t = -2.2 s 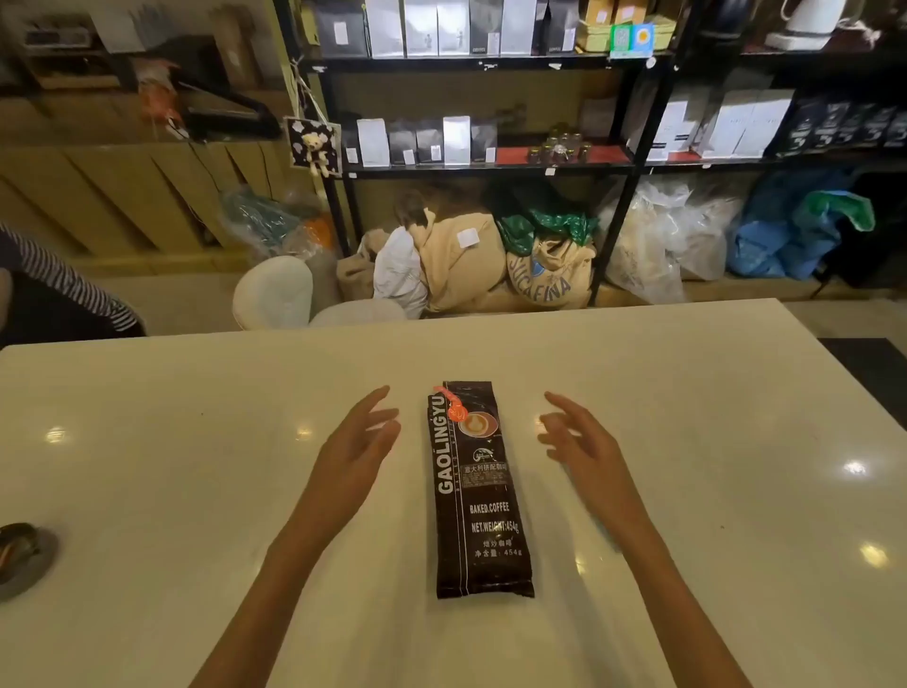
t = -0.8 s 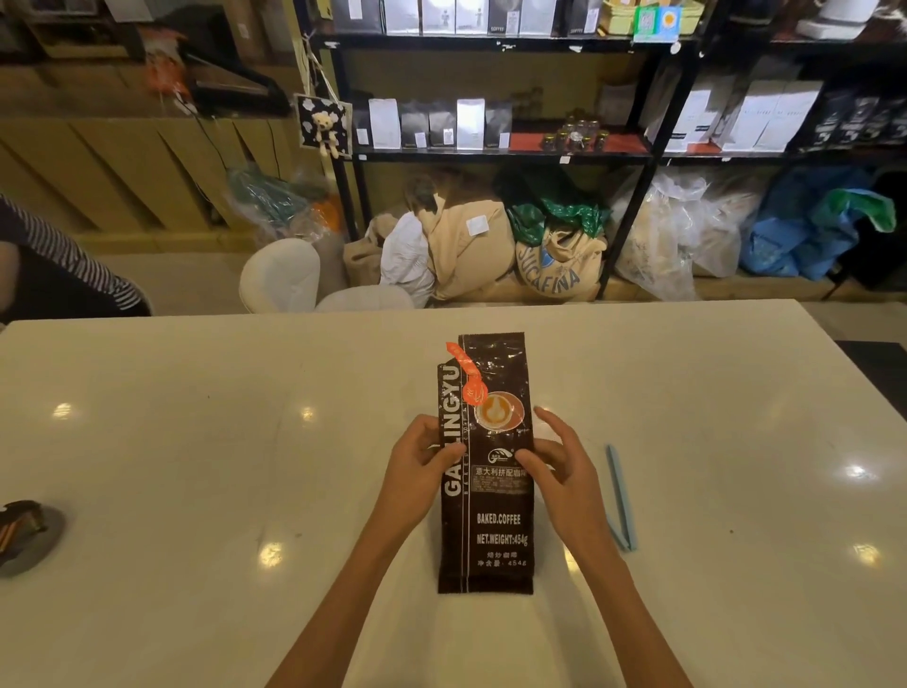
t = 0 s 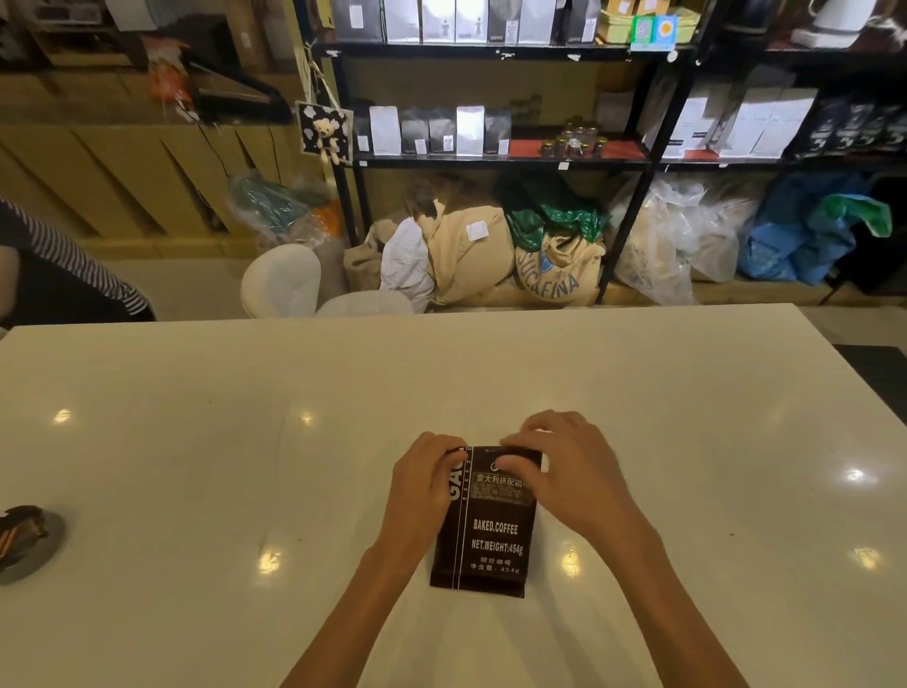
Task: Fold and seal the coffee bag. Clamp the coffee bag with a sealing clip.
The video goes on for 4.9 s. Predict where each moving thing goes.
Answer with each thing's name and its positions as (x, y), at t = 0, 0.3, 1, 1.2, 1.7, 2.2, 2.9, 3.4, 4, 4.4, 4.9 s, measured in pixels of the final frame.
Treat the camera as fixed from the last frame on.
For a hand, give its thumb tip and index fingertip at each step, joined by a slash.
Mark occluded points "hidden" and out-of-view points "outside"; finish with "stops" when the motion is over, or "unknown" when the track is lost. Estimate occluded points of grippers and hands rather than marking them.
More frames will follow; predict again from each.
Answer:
dark brown coffee bag: (488, 518) (487, 522) (490, 510) (492, 506) (491, 507) (481, 499) (523, 477) (503, 482) (497, 479) (494, 477) (489, 480)
light blue sealing clip: (616, 496) (616, 496) (616, 496) (616, 496) (616, 496) (597, 477) (510, 409) (486, 414) (480, 417) (477, 416) (465, 419)
left hand: (453, 449)/(465, 452) (460, 470)/(454, 443) (466, 461)/(473, 451) (473, 460)/(478, 454) (466, 459)/(472, 455) (466, 472)/(460, 459) (504, 436)/(498, 418) (488, 446)/(483, 431) (483, 447)/(480, 429) (482, 445)/(477, 425) (452, 430)/(450, 414)
right hand: (499, 453)/(499, 442) (464, 441)/(462, 447) (485, 434)/(480, 434) (489, 432)/(482, 432) (524, 440)/(508, 454) (589, 503)/(611, 486) (527, 414)/(517, 403) (503, 417)/(490, 407) (492, 422)/(483, 409) (488, 422)/(480, 409) (487, 423)/(473, 410)

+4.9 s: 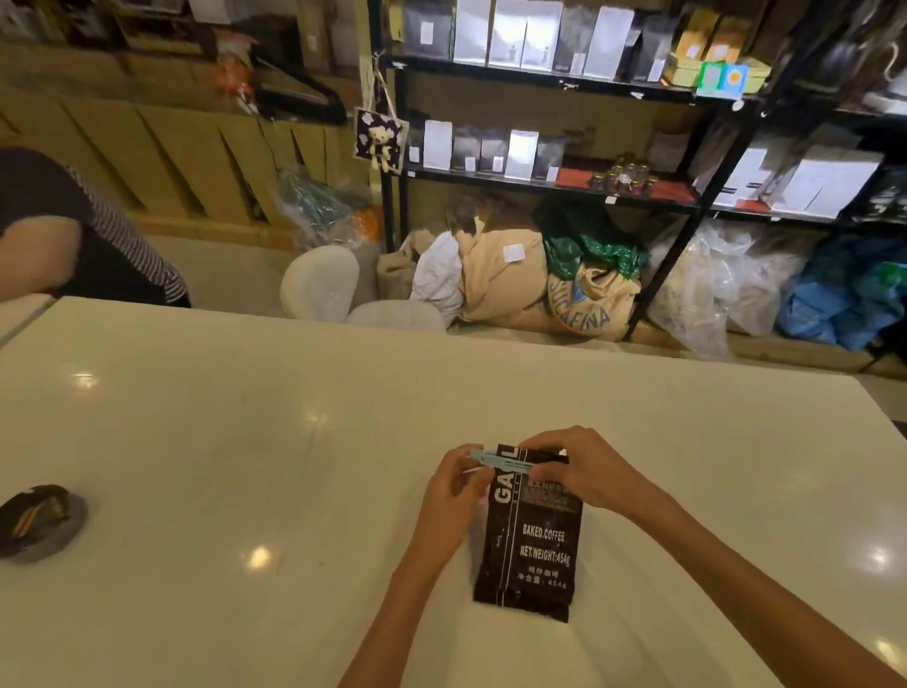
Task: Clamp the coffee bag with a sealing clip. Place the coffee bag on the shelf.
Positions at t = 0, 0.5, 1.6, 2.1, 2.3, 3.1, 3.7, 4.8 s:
dark brown coffee bag: (531, 532) (528, 529) (536, 536) (510, 516) (518, 526) (533, 520) (512, 491) outside
light blue sealing clip: (517, 465) (503, 452) (504, 466) (491, 435) (478, 444) (538, 454) (512, 433) outside
left hand: (493, 469)/(491, 451) (492, 461)/(497, 454) (473, 458)/(488, 463) (497, 452)/(496, 440) (503, 468)/(514, 463) (519, 463)/(524, 457) (517, 474)/(494, 429) outside
right hand: (530, 467)/(515, 450) (494, 463)/(499, 447) (496, 472)/(499, 460) (486, 433)/(493, 427) (472, 447)/(484, 445) (577, 459)/(555, 463) (528, 440)/(541, 419) outside

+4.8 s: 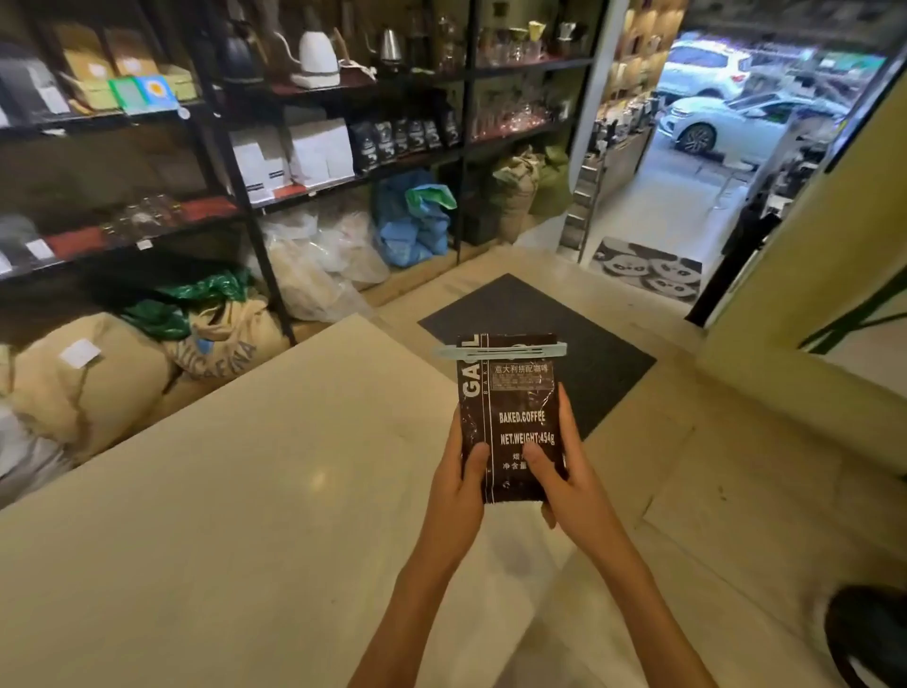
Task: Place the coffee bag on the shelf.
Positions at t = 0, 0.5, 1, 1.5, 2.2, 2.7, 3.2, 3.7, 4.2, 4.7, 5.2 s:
dark brown coffee bag: (512, 418) (678, 353) (613, 252) (453, 184) (201, 165) (69, 167) (56, 202) (60, 215) (65, 217) stops
light blue sealing clip: (503, 350) (677, 303) (600, 218) (432, 158) (171, 142) (47, 146) (40, 184) (44, 198) (52, 201) stops
left hand: (486, 438)/(476, 400) (660, 361)/(644, 336) (606, 253)/(589, 245) (456, 193)/(438, 188) (206, 172)/(188, 166) (68, 175)/(54, 172) (53, 211)/(41, 205) (56, 225)/(45, 218) (62, 228)/(50, 221) (64, 233)/(53, 230) (65, 234)/(52, 233)
right hand: (524, 440)/(560, 380) (688, 369)/(725, 330) (628, 255)/(623, 246) (469, 184)/(459, 178) (217, 167)/(207, 162) (78, 168)/(83, 168) (64, 204)/(63, 191) (69, 218)/(68, 204) (76, 224)/(78, 213) stops

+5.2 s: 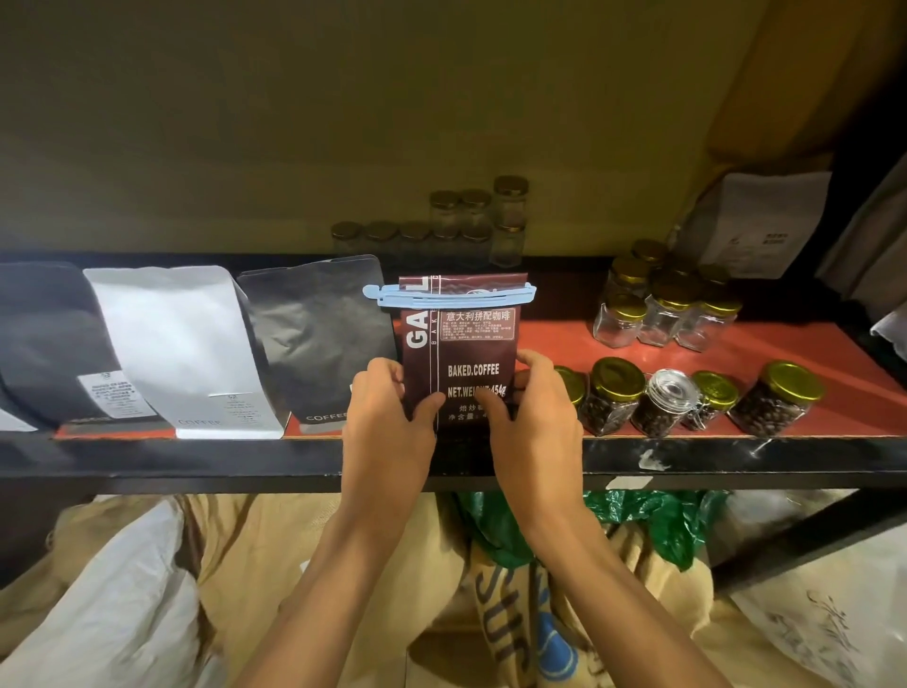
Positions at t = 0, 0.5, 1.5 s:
light blue sealing clip: (451, 298) (423, 302) (459, 300)
left hand: (439, 392)/(409, 377) (431, 393)/(406, 378) (434, 369)/(413, 354)
right hand: (479, 388)/(505, 354) (487, 383)/(508, 362) (497, 375)/(521, 377)

